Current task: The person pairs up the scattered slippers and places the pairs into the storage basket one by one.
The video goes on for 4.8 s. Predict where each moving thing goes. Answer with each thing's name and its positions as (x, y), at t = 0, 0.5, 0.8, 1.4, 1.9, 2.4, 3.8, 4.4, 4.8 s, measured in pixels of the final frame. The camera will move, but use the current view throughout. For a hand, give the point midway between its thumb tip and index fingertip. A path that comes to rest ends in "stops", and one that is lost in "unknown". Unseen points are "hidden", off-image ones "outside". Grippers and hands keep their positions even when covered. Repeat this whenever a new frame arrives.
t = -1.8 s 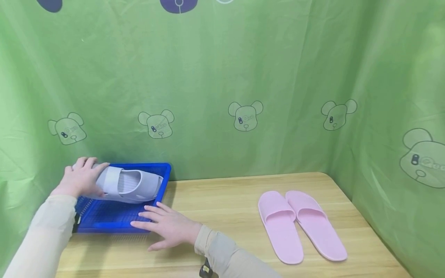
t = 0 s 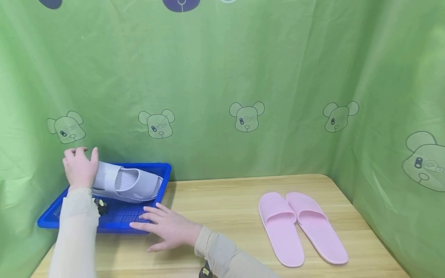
left hand: (104, 147) (101, 149) (103, 149) (106, 154) (113, 158) (118, 163) stops

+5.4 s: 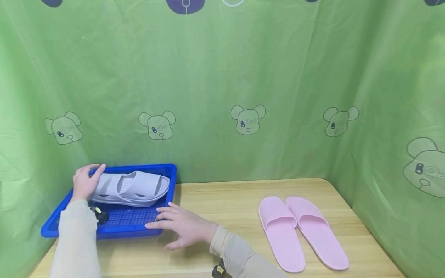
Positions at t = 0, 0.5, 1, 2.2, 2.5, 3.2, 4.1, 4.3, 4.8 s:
left hand: (114, 165) (117, 163) (119, 157) (147, 159) (154, 163) (167, 174) (191, 189) (199, 191) (216, 194)
right hand: (168, 236) (169, 235) (173, 233) (204, 225) (213, 223) (230, 222) (253, 220) (259, 218) (280, 213)

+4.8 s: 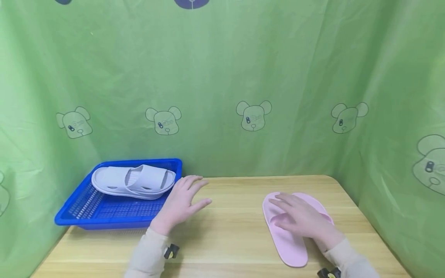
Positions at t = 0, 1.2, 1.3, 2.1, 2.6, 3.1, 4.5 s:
pink slipper: (316, 210) (316, 210) (316, 210) (316, 210) (316, 210) (324, 225) (325, 227)
left hand: (221, 190) (255, 197) (257, 197) (274, 198) (279, 200) (282, 201) (289, 208)
right hand: (284, 210) (313, 202) (314, 202) (319, 206) (317, 206) stops

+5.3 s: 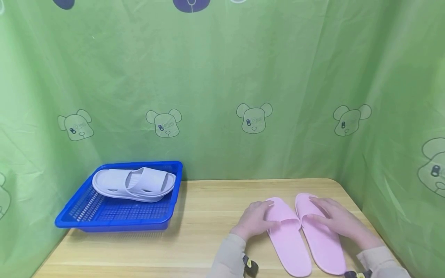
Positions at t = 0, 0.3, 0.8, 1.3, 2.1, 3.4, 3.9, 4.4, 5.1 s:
pink slipper: (287, 235) (287, 235) (280, 232) (271, 224) (260, 214) (252, 198) (250, 195) (246, 192) (247, 192)
pink slipper: (320, 232) (318, 230) (318, 226) (317, 222) (311, 215) (298, 202) (293, 197) (287, 194) (282, 194)
left hand: (286, 211) (285, 213) (279, 209) (269, 203) (258, 197) (250, 188) (248, 187) stops
right hand: (319, 205) (320, 203) (324, 199) (326, 195) (330, 192) (322, 182) (320, 177) (313, 173) (309, 175)

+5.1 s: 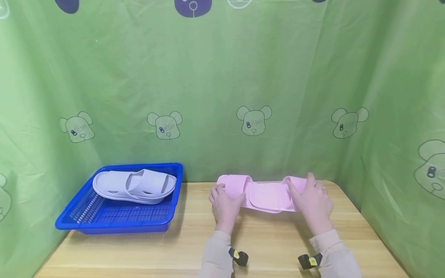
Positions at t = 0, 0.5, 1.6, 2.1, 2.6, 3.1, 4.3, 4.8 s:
pink slipper: (282, 195) (280, 196) (272, 194) (268, 194) (266, 193) stops
right hand: (309, 176) (307, 176) (296, 180) (290, 181) (286, 183) (284, 184) (281, 194) (279, 193)

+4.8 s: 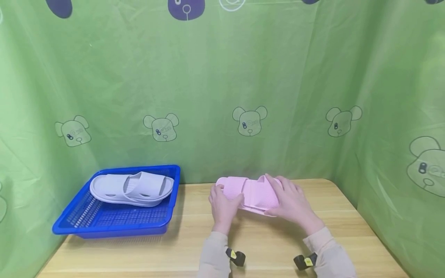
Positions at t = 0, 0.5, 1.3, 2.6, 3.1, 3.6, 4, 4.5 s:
left hand: (244, 190) (244, 188) (251, 190) (253, 197) stops

